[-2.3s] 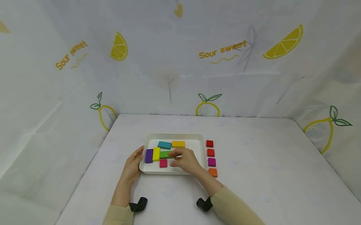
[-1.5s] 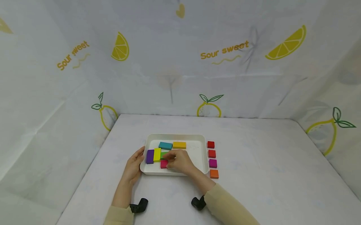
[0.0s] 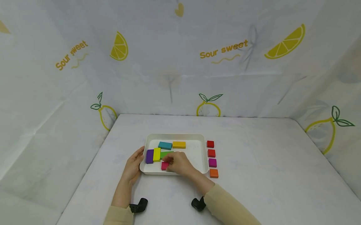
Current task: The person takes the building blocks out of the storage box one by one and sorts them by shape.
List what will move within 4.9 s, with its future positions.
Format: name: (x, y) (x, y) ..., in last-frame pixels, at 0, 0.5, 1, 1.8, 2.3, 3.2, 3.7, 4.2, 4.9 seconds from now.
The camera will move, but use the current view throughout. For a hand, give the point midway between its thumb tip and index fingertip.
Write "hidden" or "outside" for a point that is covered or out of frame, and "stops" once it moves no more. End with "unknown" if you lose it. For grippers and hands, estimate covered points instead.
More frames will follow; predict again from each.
pink square block: (165, 166) (165, 166) (169, 160) (208, 155) (215, 165) (215, 181) (215, 185) stops
right hand: (167, 166) (167, 166) (173, 159) (213, 156) (220, 166) (220, 181) (219, 185) stops

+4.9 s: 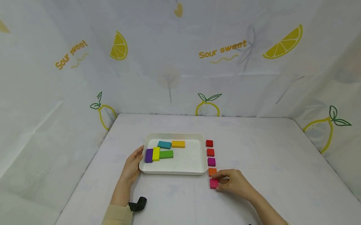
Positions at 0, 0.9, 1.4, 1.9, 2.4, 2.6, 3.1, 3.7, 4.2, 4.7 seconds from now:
green rectangular block: (166, 154) (166, 154) (166, 154) (166, 154) (166, 155) (166, 155) (168, 152) (192, 132) (216, 136) (225, 142)
right hand: (218, 185) (193, 158) (176, 152) (172, 154) (172, 154) (172, 155) (174, 151) (199, 133) (225, 136) (234, 142)

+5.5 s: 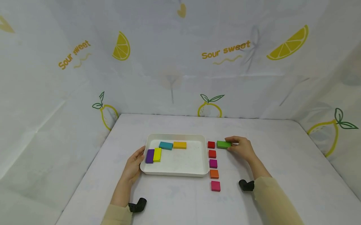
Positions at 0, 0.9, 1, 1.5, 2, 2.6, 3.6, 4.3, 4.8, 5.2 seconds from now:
orange-yellow rectangular block: (180, 145) (180, 145) (180, 145) (180, 145) (180, 145) (180, 145) (180, 145) (180, 144) (184, 138) (201, 137)
right hand: (232, 144) (231, 145) (231, 145) (231, 138) (204, 138) (185, 143) (186, 144) (187, 144) (191, 138) (209, 137)

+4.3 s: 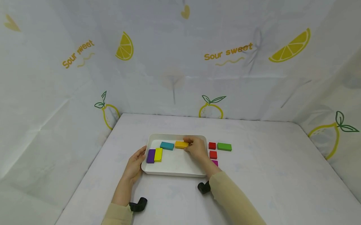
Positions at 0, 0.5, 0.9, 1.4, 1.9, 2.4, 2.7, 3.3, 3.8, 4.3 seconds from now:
orange-yellow rectangular block: (182, 144) (185, 138) (203, 138) (220, 143) (227, 151) (227, 154) stops
right hand: (188, 144) (192, 138) (210, 138) (228, 143) (235, 150) (235, 154) stops

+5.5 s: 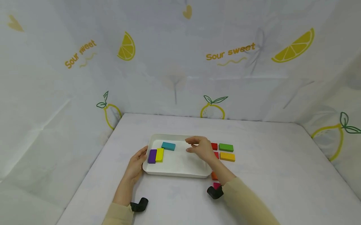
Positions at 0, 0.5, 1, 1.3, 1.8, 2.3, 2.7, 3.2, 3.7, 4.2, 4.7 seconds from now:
teal rectangular block: (169, 146) (169, 146) (169, 146) (168, 146) (170, 145) (171, 139) (186, 135) (209, 142) (226, 153) (230, 162) (230, 165)
right hand: (190, 146) (181, 146) (177, 145) (176, 146) (177, 146) (180, 140) (195, 136) (219, 144) (236, 154) (239, 163) (238, 166)

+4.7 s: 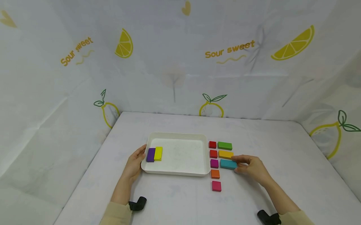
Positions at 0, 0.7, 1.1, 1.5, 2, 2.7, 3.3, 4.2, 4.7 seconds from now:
right hand: (237, 164) (237, 165) (237, 165) (237, 165) (236, 161) (196, 155) (169, 154) (162, 152) (162, 154)

